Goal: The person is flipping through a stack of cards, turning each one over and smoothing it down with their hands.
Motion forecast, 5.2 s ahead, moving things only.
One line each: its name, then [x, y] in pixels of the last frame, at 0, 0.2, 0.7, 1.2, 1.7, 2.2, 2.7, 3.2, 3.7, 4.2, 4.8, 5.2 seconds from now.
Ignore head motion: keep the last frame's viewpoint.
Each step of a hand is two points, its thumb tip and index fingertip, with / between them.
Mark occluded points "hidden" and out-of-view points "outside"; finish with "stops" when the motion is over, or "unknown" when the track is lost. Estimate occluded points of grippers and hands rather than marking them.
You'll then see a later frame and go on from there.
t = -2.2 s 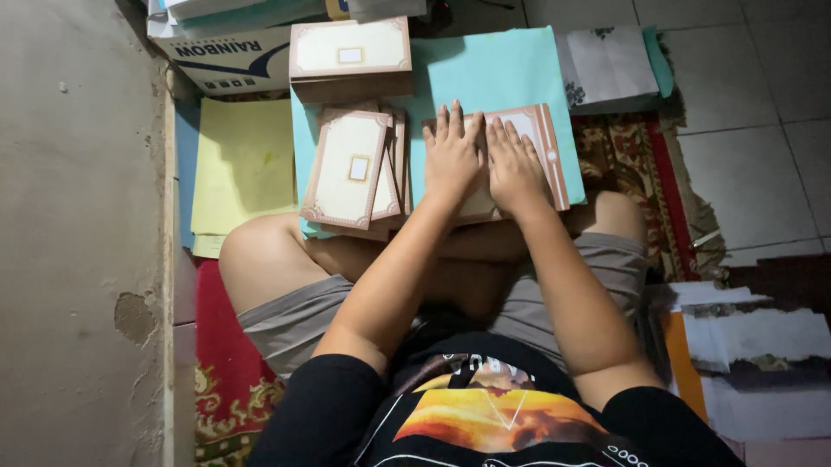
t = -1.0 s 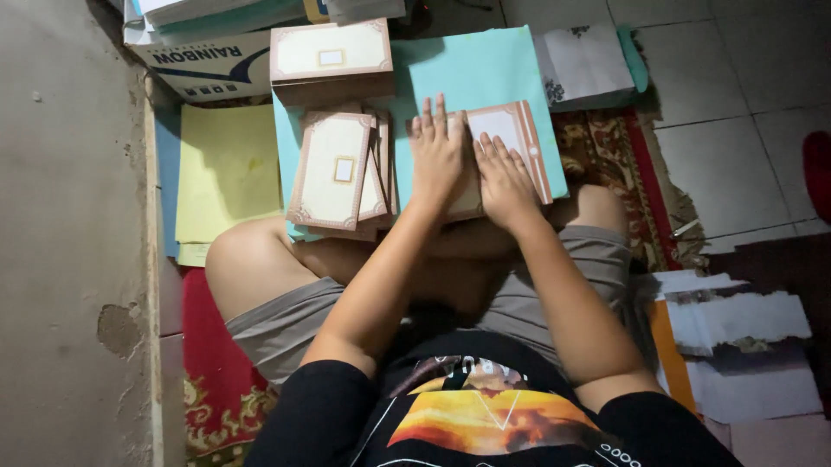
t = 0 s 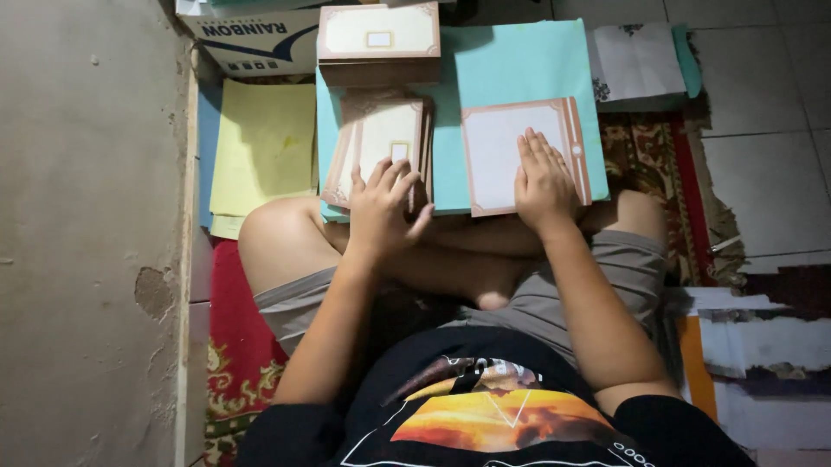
cream card with brown ornate border: [518, 157] [518, 157] [517, 152] [500, 151] [505, 147] [487, 151] [482, 158] [482, 160] [483, 162] [478, 162] stops
left hand: [431, 208]/[420, 174] [494, 210]/[486, 171] [522, 209]/[527, 170] [513, 159]/[521, 156] [504, 168]/[510, 152] [502, 185]/[504, 153] [503, 164]/[509, 128] [501, 153]/[498, 110] [499, 154]/[493, 110] stops
right hand: [520, 169]/[519, 138] [523, 169]/[520, 139] [584, 176]/[588, 156] [518, 189]/[522, 161] [511, 203]/[516, 173] [522, 192]/[513, 159] [526, 194]/[510, 165] [516, 143]/[498, 108] [530, 202]/[511, 160] [511, 140]/[502, 105] [514, 156]/[506, 120] [517, 169]/[508, 130]

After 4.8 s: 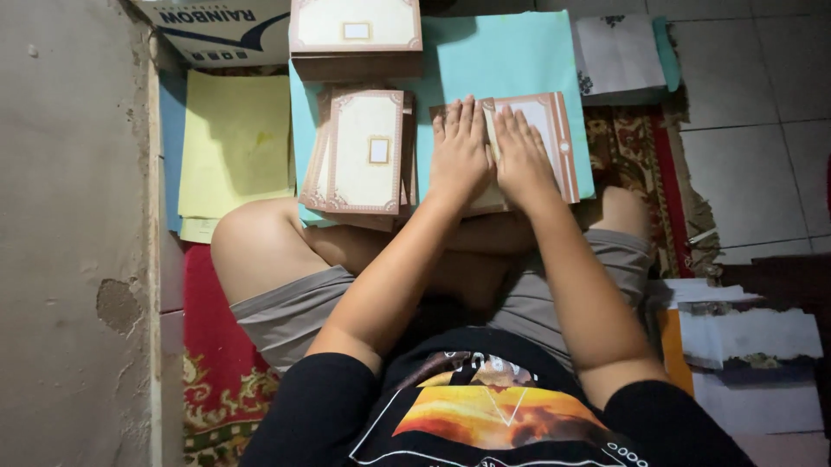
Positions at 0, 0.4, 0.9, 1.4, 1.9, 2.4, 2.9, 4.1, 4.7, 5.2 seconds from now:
cream card with brown ornate border: [466, 158] [464, 158] [468, 157] [468, 157] [466, 161] [463, 153] [467, 155] [467, 158] [480, 160] [486, 163]
left hand: [485, 147]/[478, 105] [485, 146]/[479, 106] [485, 146]/[478, 105] [484, 148]/[478, 105] [497, 140]/[497, 102] [488, 153]/[482, 115] [486, 154]/[481, 117] [498, 152]/[487, 114] [510, 225]/[505, 155] [495, 211]/[506, 182]
right hand: [504, 152]/[496, 115] [507, 166]/[498, 125] [503, 149]/[495, 112] [509, 194]/[498, 152] [512, 211]/[502, 184] [509, 193]/[498, 155] [494, 123]/[488, 91] [513, 176]/[503, 142] [505, 122]/[500, 96] [509, 126]/[514, 92]

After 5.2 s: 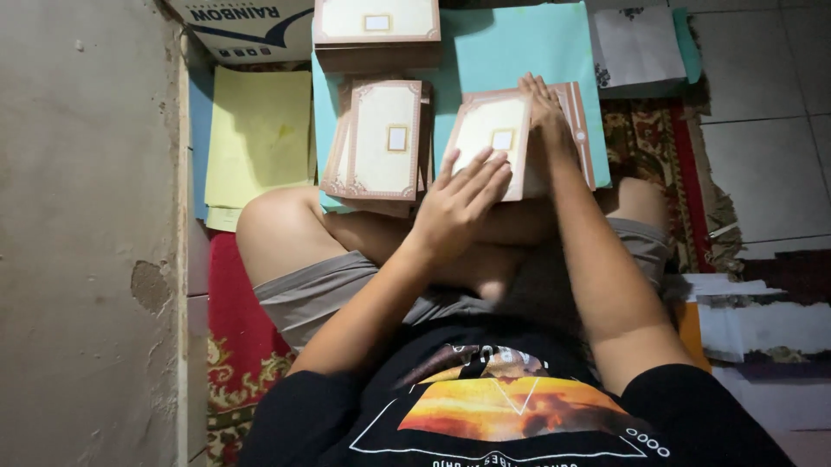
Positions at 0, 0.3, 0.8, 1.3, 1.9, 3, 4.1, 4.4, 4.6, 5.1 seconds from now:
cream card with brown ornate border: [487, 145] [406, 140] [397, 138] stops
cream card with brown ornate border: [543, 140] [543, 140] [543, 140] [530, 145] [540, 148] [505, 144] [493, 146] [490, 143] [486, 144] [481, 146]
left hand: [496, 194]/[507, 164] [415, 186]/[431, 163] [510, 207]/[522, 159] [507, 195]/[513, 160] [501, 192]/[511, 158] [534, 157]/[539, 141] [502, 137]/[503, 100] [502, 140]/[501, 99] [502, 141]/[501, 101] [500, 140]/[490, 95]
right hand: [515, 113]/[520, 79] [522, 111]/[518, 81] [519, 108]/[516, 77] [545, 106]/[540, 79] [571, 168]/[596, 141] [516, 197]/[525, 158] [502, 199]/[513, 155] [520, 176]/[509, 137] [519, 157]/[503, 118] [514, 137]/[495, 97]

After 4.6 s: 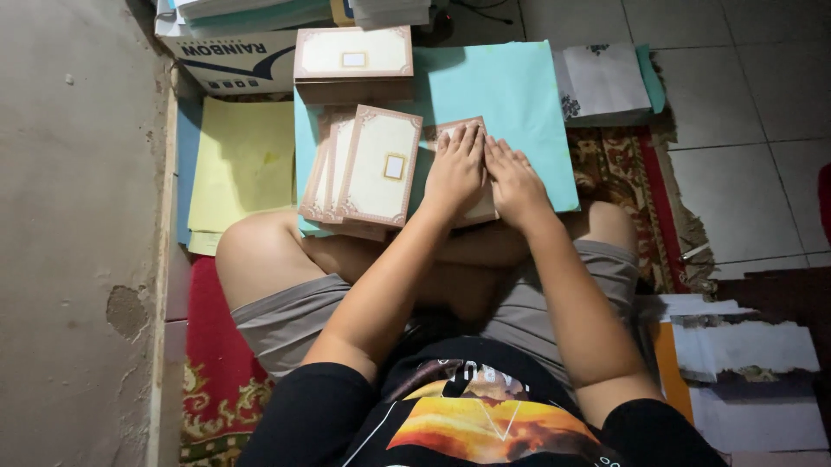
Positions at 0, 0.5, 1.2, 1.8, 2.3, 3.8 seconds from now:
right hand: [499, 183]/[483, 147] [494, 164]/[474, 127] [492, 156]/[480, 121] [507, 188]/[496, 153] [491, 148]/[479, 116] [498, 165]/[485, 130]

